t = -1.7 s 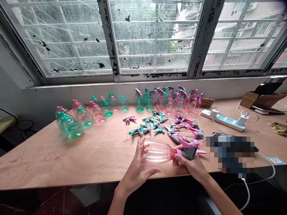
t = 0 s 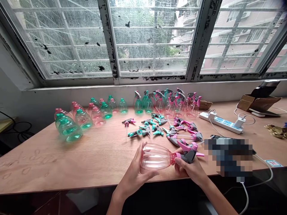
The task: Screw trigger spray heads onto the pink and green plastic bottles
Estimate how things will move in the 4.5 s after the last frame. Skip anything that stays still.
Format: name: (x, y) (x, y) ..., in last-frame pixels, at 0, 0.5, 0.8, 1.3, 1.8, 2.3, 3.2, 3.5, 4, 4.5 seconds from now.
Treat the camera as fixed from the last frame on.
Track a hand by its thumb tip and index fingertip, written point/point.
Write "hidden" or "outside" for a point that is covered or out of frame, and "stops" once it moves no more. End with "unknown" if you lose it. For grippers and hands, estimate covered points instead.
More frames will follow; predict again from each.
left hand: (157, 171)/(143, 140) (155, 170)/(144, 141) (156, 171)/(138, 139) (156, 172)/(140, 140) (156, 173)/(141, 141) (156, 171)/(143, 141) (155, 169)/(142, 140) (152, 166)/(141, 140) (156, 169)/(141, 140) (156, 172)/(140, 140)

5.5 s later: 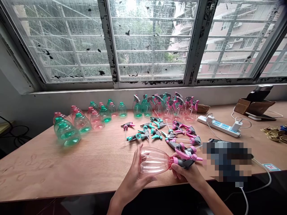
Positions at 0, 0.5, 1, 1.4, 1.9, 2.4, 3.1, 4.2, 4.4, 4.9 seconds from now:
left hand: (155, 175)/(141, 144) (155, 175)/(142, 144) (154, 175)/(141, 145) (155, 175)/(141, 145) (155, 173)/(142, 144) (153, 174)/(140, 144) (152, 171)/(140, 144) (154, 175)/(140, 144) (152, 171)/(141, 144) (150, 169)/(141, 145)
right hand: (171, 164)/(170, 164) (170, 164)/(169, 164) (170, 164)/(171, 162) (170, 164)/(172, 163) (170, 165)/(172, 166) (170, 164)/(172, 166) (172, 163)/(171, 166) (171, 164)/(172, 164) (171, 163)/(173, 167) (171, 164)/(173, 169)

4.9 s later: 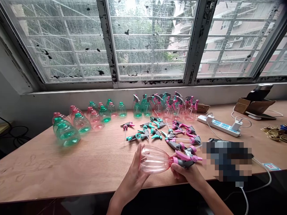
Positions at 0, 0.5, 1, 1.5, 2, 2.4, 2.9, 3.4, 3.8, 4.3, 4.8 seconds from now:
right hand: (171, 164)/(173, 169) (171, 162)/(173, 166) (173, 162)/(172, 159) (173, 162)/(172, 163) (172, 162)/(172, 163) (171, 163)/(172, 166) (172, 163)/(172, 171) (172, 163)/(172, 169) (172, 163)/(171, 170) (171, 163)/(171, 169) (171, 163)/(169, 163)

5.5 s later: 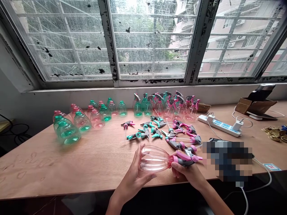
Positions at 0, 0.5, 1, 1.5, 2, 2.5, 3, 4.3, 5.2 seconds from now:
pink plastic bottle: (155, 159) (155, 159) (155, 159) (159, 160) (160, 158) (158, 161) (159, 160) (172, 110) (160, 115)
pink and grey spray head: (185, 159) (185, 159) (186, 159) (190, 157) (186, 158) (199, 180) (195, 172) (188, 108) (160, 100)
left hand: (154, 173)/(141, 143) (154, 174)/(140, 143) (152, 171)/(142, 144) (153, 173)/(145, 146) (146, 169)/(148, 161) (141, 173)/(140, 147) (152, 181)/(141, 145) unknown
right hand: (171, 161)/(171, 162) (171, 162)/(171, 163) (172, 162)/(171, 164) (176, 159)/(176, 163) (177, 156)/(176, 170) (176, 176)/(178, 168) (175, 170)/(176, 164) (183, 111)/(183, 109) (160, 108)/(161, 106)

